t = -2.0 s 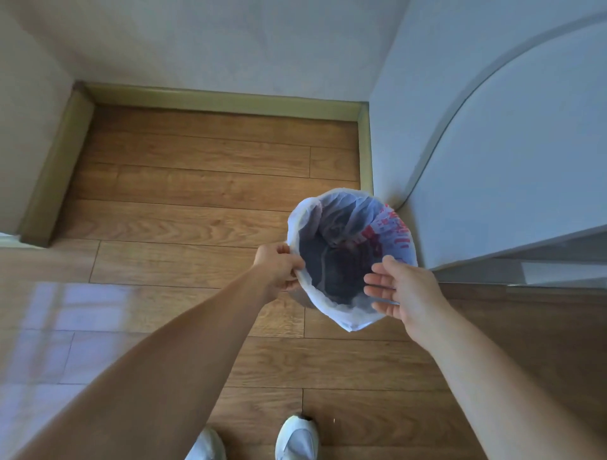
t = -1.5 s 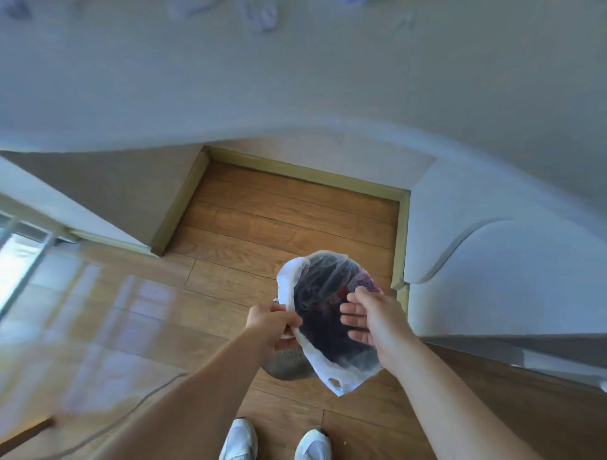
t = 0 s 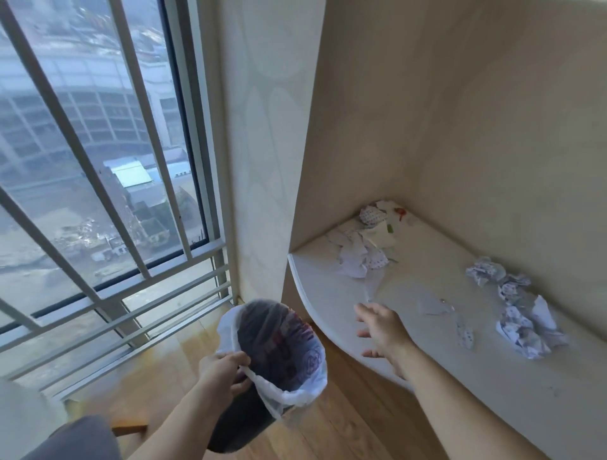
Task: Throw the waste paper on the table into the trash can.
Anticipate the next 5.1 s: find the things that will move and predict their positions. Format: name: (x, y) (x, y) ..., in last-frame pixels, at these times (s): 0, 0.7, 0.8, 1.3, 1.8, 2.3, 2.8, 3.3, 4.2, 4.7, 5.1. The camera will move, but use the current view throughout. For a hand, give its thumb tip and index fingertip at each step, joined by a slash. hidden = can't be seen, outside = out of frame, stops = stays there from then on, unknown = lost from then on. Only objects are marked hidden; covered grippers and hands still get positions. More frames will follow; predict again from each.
black trash can with white liner: (270, 370) (275, 304) (271, 300) (270, 302) (281, 310) (286, 315) (288, 316) (291, 320) (281, 305) (277, 310) (280, 315)
bunch of torn white paper scraps: (362, 254) (359, 259) (357, 264) (335, 274) (337, 273) (278, 293) (282, 321) stops
crumpled dotted paper with green scrap: (373, 216) (373, 216) (373, 216) (373, 216) (373, 216) (373, 216) (373, 216) (373, 216) (358, 224) (326, 263) (300, 332)
small red wrapper: (400, 212) (400, 212) (400, 212) (400, 212) (400, 212) (400, 212) (400, 212) (400, 212) (378, 228) (368, 235) (348, 243)
left hand: (249, 365)/(243, 361) (244, 317)/(240, 315) (241, 315)/(236, 313) (242, 315)/(236, 312) (251, 320)/(247, 317) (259, 321)/(255, 315) (263, 324)/(258, 319) (264, 328)/(260, 325) (249, 319)/(244, 317) (244, 324)/(238, 322) (243, 326)/(238, 325)
right hand: (355, 304)/(354, 311) (345, 251)/(355, 237) (342, 260)/(350, 243) (322, 278)/(330, 255) (335, 282)/(336, 272) (293, 317)/(273, 312) (331, 307)/(325, 301) (321, 318)/(313, 313) (358, 228)/(365, 222) (330, 273)/(331, 265) (291, 306)/(279, 284)

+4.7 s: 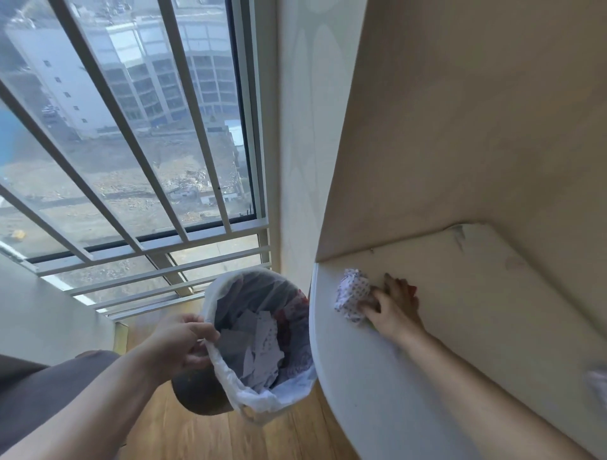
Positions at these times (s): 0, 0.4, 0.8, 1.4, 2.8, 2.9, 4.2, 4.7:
black trash can with white liner: (254, 343) (250, 348) (260, 357) (267, 384) (276, 439) (269, 442) (349, 280) (387, 271)
crumpled dotted paper with green scrap: (353, 294) (268, 389) (268, 389) (268, 389) hidden hidden hidden hidden
small red wrapper: (410, 289) (343, 347) (381, 364) hidden hidden hidden hidden hidden
left hand: (220, 341)/(217, 335) (214, 345)/(214, 340) (225, 353)/(224, 346) (229, 386)/(229, 380) outside outside (268, 286)/(253, 277) (342, 259)/(331, 251)
right hand: (359, 305)/(366, 293) (278, 342)/(277, 305) (355, 349)/(357, 312) (410, 394)/(421, 356) outside/(295, 448) outside/(290, 439) (550, 304)/(537, 265) (588, 252)/(571, 231)

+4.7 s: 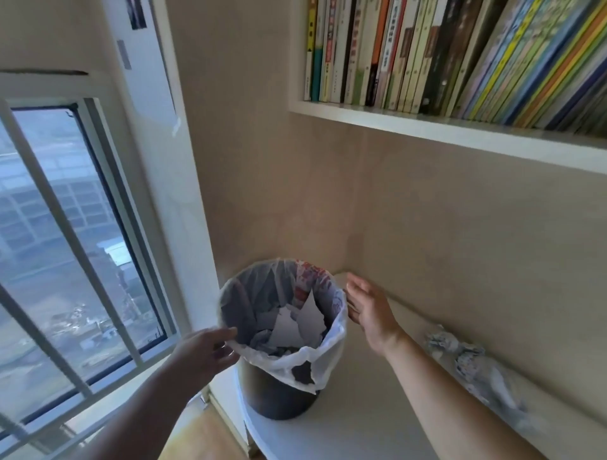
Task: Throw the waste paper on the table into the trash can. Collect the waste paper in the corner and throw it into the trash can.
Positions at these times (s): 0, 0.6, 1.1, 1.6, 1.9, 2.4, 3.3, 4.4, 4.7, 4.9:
crumpled patterned paper wad: (451, 349) (451, 349) (451, 349) (451, 349) (451, 349) (460, 362) (447, 400) (436, 399) (432, 402) (419, 408)
crumpled white paper wad: (495, 391) (495, 391) (495, 391) (495, 391) (495, 391) (495, 391) (496, 454) (461, 452) (460, 459) outside
small dotted paper scrap: (331, 284) (331, 284) (330, 282) (340, 297) (347, 305) (431, 360) hidden hidden hidden hidden
left hand: (238, 339)/(230, 337) (381, 355)/(375, 356) (355, 284)/(344, 271) (349, 290)/(342, 281) (373, 309)/(367, 297) (437, 382)/(430, 354) outside/(436, 392) outside/(415, 384) outside/(421, 391) outside/(408, 392)
right hand: (345, 285)/(343, 275) (384, 288)/(379, 285) (403, 298)/(398, 289) (360, 298)/(352, 287) (382, 319)/(372, 305) (466, 369)/(462, 343) (524, 442)/(536, 427) (483, 422)/(482, 413) (497, 442)/(498, 431) outside

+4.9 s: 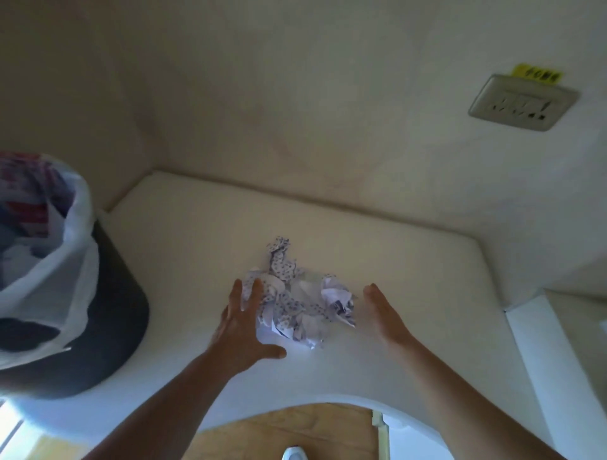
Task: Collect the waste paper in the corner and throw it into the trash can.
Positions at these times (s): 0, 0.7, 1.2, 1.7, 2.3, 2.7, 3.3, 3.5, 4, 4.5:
black trash can with white liner: (62, 280) (62, 280) (62, 280) (80, 276) outside outside outside outside outside outside
crumpled white paper wad: (313, 311) (313, 311) (313, 311) (313, 311) (313, 311) (313, 311) (313, 311) (313, 311) (313, 311) (313, 324)
left hand: (286, 352)/(249, 274) (258, 249)/(225, 238) outside outside unknown
right hand: (364, 292)/(370, 286) (314, 225)/(312, 220) (69, 146)/(65, 162) (38, 197)/(75, 219) outside outside outside outside (291, 360)/(286, 351) (297, 310)/(306, 269)

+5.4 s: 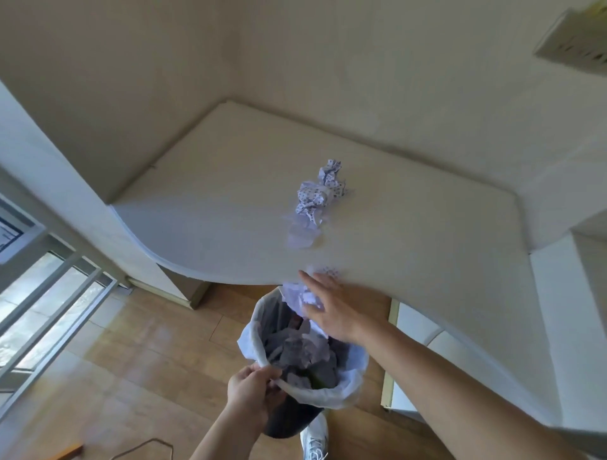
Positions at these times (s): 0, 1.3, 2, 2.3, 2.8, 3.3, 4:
black trash can with white liner: (302, 358) (286, 321) (269, 340) (267, 346) (282, 350) (344, 368) (366, 383)
crumpled patterned paper wad: (319, 193) (301, 205) (279, 282) (259, 353) stops
crumpled white paper wad: (305, 304) (292, 336) stops
left hand: (280, 379)/(267, 374) (263, 334)/(251, 329) (252, 349)/(241, 341) (246, 360)/(234, 355) (257, 367)/(247, 360) (316, 382)/(310, 375) (342, 388)/(337, 381)
right hand: (302, 303)/(300, 272) (290, 222)/(297, 204) (263, 312)/(271, 278) (270, 324)/(272, 298) (337, 348)/(346, 335) (370, 414)/(371, 406) (381, 416)/(385, 413)

